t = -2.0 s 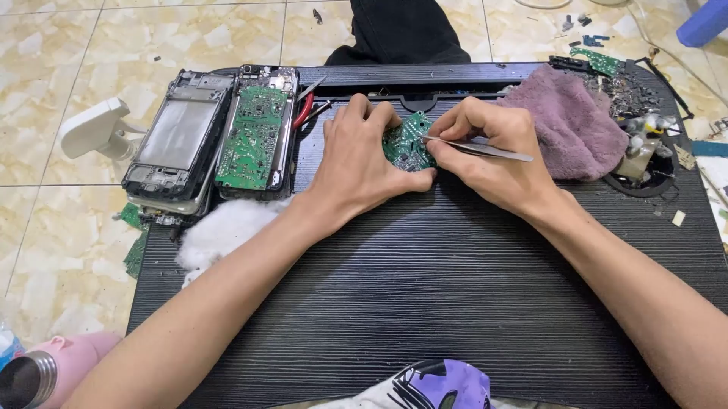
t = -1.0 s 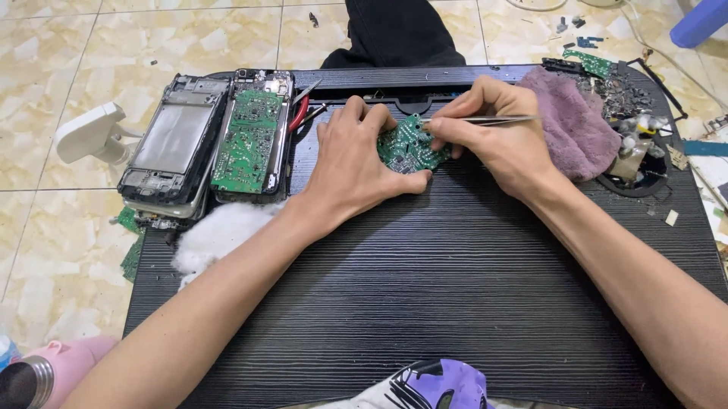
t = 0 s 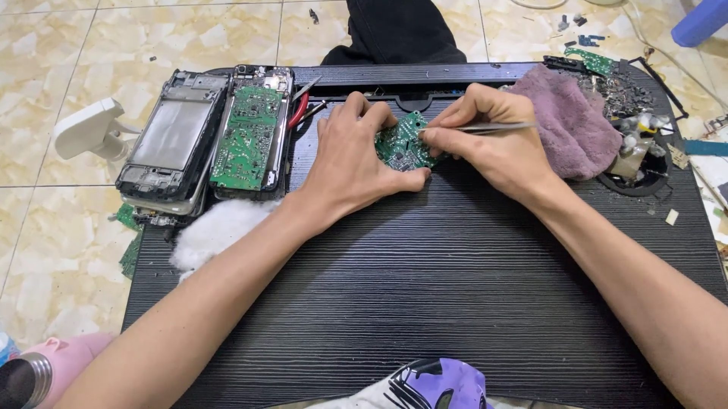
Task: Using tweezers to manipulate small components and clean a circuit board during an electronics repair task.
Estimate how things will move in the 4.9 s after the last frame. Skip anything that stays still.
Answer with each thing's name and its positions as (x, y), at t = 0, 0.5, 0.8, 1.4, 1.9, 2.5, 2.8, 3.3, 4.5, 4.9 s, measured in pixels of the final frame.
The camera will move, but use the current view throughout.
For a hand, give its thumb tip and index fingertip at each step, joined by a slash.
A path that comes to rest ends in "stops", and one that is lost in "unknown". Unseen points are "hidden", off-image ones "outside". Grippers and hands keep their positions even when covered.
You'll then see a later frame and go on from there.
metal tweezers: (478, 127) (483, 126) (482, 122) (489, 116) (487, 121) stops
left hand: (433, 172)/(392, 128) (429, 172)/(393, 126) (427, 172)/(392, 126) (430, 175)/(393, 127) (421, 176)/(398, 127) (415, 177)/(404, 124) (420, 175)/(406, 120) (425, 172)/(407, 121) stops

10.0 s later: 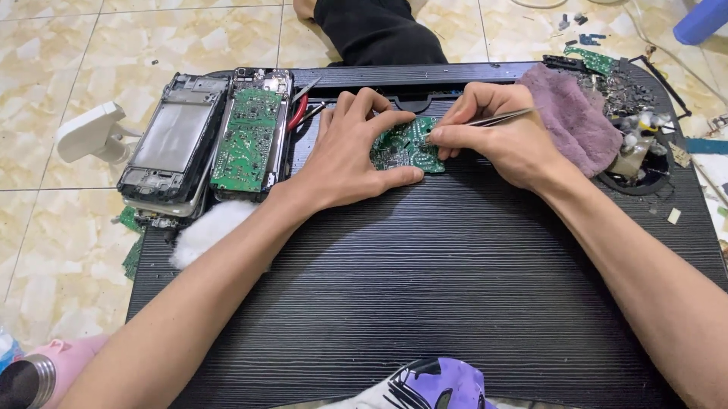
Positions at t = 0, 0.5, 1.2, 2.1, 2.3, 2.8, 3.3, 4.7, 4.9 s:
metal tweezers: (480, 123) (482, 124) (484, 120) (495, 114) (501, 112) (497, 115) (495, 112) (490, 107) (498, 106)
right hand: (432, 136)/(450, 133) (436, 139)/(454, 134) (440, 131)/(460, 130) (447, 129)/(462, 124) (453, 124)/(473, 122) (449, 126)/(466, 124) (439, 123)/(461, 120) (450, 111)/(465, 105) (450, 109)/(467, 103)

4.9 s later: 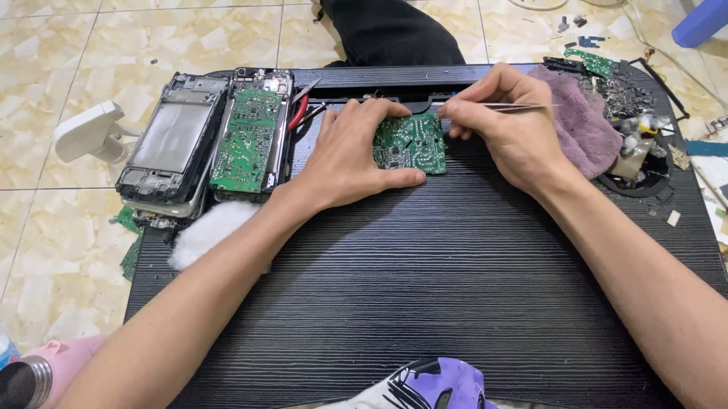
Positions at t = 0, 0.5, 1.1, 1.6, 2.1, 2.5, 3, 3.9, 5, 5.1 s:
metal tweezers: (498, 107) (501, 112) (487, 117) (486, 118) (488, 120) (488, 121) (486, 121) stops
right hand: (450, 109)/(468, 104) (454, 120)/(468, 112) (445, 126)/(462, 122) (445, 127)/(464, 125) (440, 132)/(462, 125) (436, 133)/(457, 127) (442, 131)/(459, 128) stops

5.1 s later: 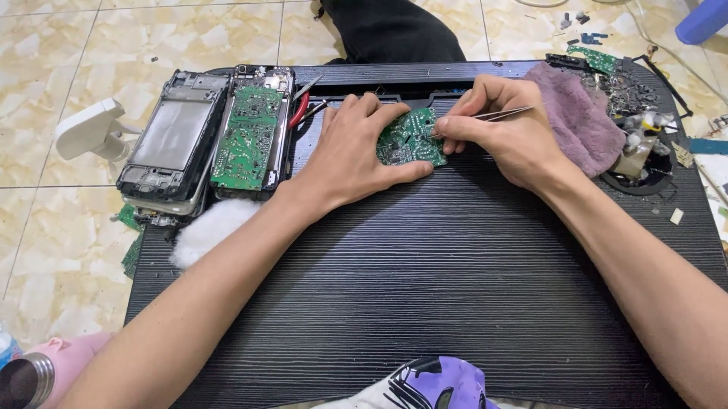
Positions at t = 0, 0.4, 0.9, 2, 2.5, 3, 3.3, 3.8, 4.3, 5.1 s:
small green circuit board: (408, 140) (410, 141) (411, 141) (406, 116) (400, 105) (380, 78) (368, 73) (354, 69) (353, 72) (367, 83)
metal tweezers: (483, 117) (496, 112) (495, 113) (509, 104) (515, 99) (553, 113) (548, 125) (399, 186) (513, 138) (506, 146)
purple cloth: (565, 120) (565, 120) (565, 120) (565, 120) (565, 120) (551, 119) (554, 108) (426, 152) (536, 131) (530, 134)
left hand: (430, 172)/(404, 108) (431, 172)/(405, 109) (432, 172)/(405, 108) (403, 134)/(399, 71) (389, 107)/(407, 65) (370, 91)/(380, 44) (358, 90)/(361, 39) (352, 84)/(337, 26) (352, 87)/(342, 32) (354, 94)/(346, 43)
right hand: (442, 125)/(461, 125) (445, 122)/(464, 123) (444, 123)/(465, 123) (464, 105)/(486, 103) (471, 92)/(489, 95) (493, 73)/(509, 79) (526, 107)/(521, 96) (385, 184)/(369, 157) (516, 132)/(494, 99) (502, 134)/(486, 125)

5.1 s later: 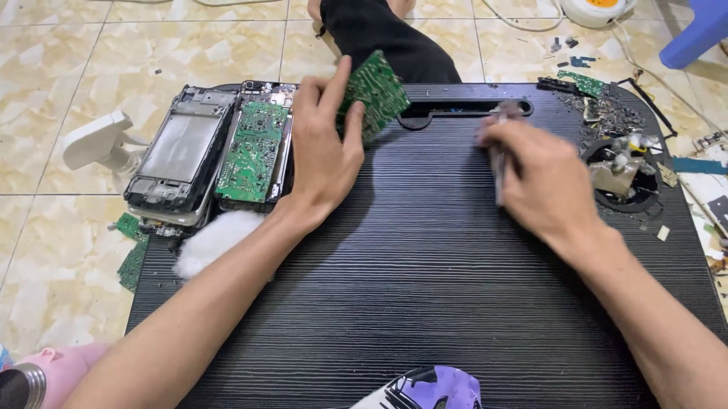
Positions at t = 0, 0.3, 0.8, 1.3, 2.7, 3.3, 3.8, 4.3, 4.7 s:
small green circuit board: (369, 97) (401, 134) (406, 147) (409, 149) (407, 153) (407, 157) stops
metal tweezers: (500, 159) (556, 150) (492, 143) (499, 140) (482, 151) stops
purple cloth: (523, 148) (574, 138) (564, 149) stops
left hand: (356, 107)/(349, 58) (409, 144)/(399, 94) (422, 177)/(405, 116) (422, 180)/(409, 120) (422, 185)/(410, 127) (412, 188)/(414, 130) (411, 189)/(414, 130) (428, 196)/(415, 133) (429, 196)/(405, 136)
right hand: (496, 147)/(481, 139) (541, 126)/(540, 124) (450, 153)/(461, 137) (460, 127)/(453, 125) (447, 160)/(455, 156) (447, 160)/(455, 153) (447, 160)/(453, 154) (448, 150)/(457, 141) (442, 149)/(452, 140)

